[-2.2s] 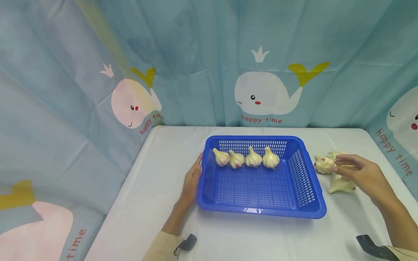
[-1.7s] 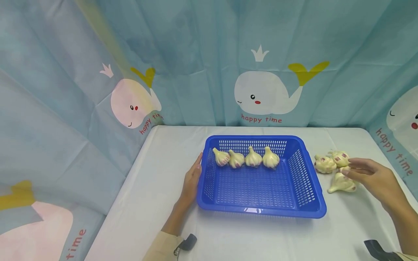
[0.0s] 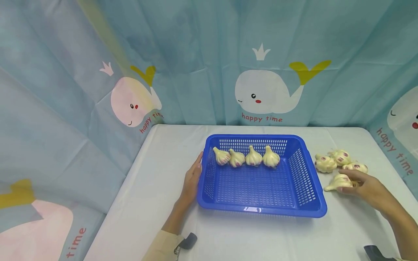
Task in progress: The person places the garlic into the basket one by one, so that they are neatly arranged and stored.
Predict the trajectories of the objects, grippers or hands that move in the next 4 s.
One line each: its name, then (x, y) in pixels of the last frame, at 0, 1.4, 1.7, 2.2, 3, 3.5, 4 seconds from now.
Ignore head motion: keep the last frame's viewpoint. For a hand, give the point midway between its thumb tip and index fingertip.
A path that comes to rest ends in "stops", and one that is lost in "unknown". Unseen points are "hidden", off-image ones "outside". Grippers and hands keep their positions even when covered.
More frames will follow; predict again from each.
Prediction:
white garlic bulb: (342, 183) (347, 166) (343, 160) (334, 152) (322, 138) (312, 130) (297, 127)
right hand: (339, 179) (342, 162) (341, 155) (332, 149) (322, 136) (312, 129) (296, 125)

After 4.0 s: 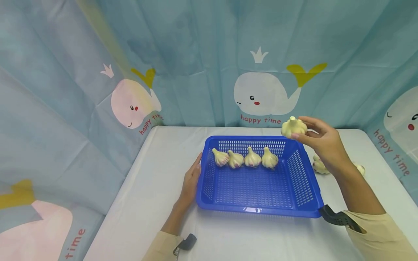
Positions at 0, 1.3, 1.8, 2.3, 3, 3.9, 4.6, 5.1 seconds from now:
white garlic bulb: (294, 128) (262, 138) (252, 144) (240, 152) (230, 160) (223, 168) (221, 172) (221, 174)
right hand: (293, 126) (259, 137) (249, 142) (238, 151) (228, 159) (221, 167) (220, 172) (219, 174)

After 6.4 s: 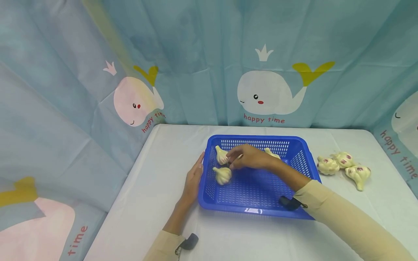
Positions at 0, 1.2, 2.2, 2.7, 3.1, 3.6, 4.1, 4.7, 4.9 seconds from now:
right hand: (225, 164) (254, 146) (293, 147) (316, 153) (331, 155) (345, 158) (363, 159) (367, 165) (365, 167)

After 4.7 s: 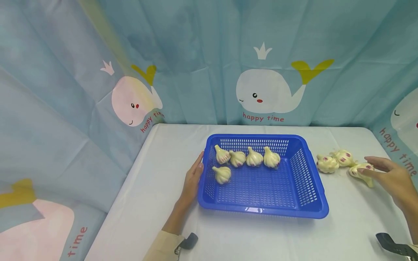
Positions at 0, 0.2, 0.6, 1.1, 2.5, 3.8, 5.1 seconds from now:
white garlic bulb: (361, 172) (359, 172) (359, 173) (361, 175) (357, 163) (348, 152) (335, 142)
right hand: (367, 163) (365, 165) (362, 167) (363, 168) (359, 162) (347, 152) (335, 140)

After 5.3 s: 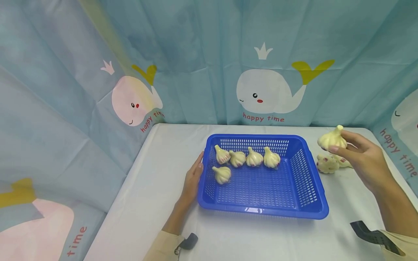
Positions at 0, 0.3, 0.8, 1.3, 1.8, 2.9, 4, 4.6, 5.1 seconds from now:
white garlic bulb: (333, 141) (329, 137) (315, 132) (307, 125) (297, 125) (270, 135) (255, 148) (249, 157) (244, 163)
right hand: (333, 139) (330, 135) (317, 131) (307, 124) (296, 124) (266, 134) (252, 148) (246, 157) (242, 162)

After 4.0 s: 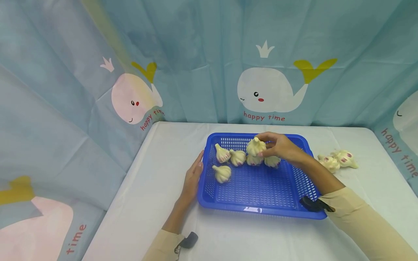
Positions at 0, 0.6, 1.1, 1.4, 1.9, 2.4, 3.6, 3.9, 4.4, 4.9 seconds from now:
white garlic bulb: (256, 147) (249, 157) (244, 162) (241, 164) (240, 168) stops
right hand: (253, 147) (246, 156) (242, 162) (239, 164) (239, 169) (238, 172) (238, 171) (240, 168) (245, 157) (257, 150)

